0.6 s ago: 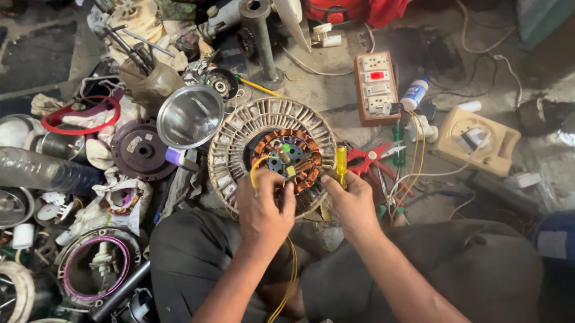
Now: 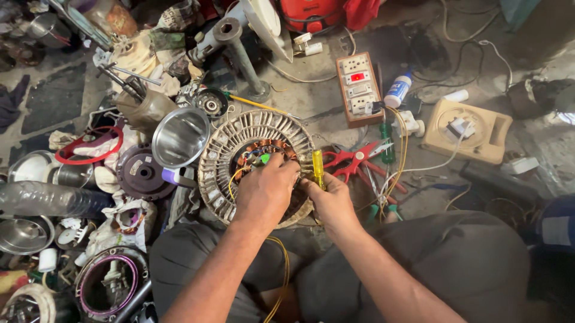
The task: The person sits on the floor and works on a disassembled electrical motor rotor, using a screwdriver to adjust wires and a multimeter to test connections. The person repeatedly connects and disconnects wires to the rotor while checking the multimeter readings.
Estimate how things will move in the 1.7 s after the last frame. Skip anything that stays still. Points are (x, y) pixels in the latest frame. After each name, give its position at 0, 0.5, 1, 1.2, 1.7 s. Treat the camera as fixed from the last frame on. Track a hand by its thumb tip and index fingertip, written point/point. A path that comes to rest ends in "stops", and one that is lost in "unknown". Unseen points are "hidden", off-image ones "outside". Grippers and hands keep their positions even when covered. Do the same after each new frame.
yellow-handled screwdriver: (318, 168) (317, 167) (356, 166) (357, 176) (356, 186)
left hand: (293, 176)/(292, 171) (288, 173)/(285, 161) (272, 232)/(267, 225) (298, 287)/(286, 258) (284, 246)/(275, 226)
right hand: (305, 180)/(302, 178) (303, 180)/(300, 176) (339, 177)/(339, 179) (348, 188)/(343, 184) (331, 210)/(336, 197)

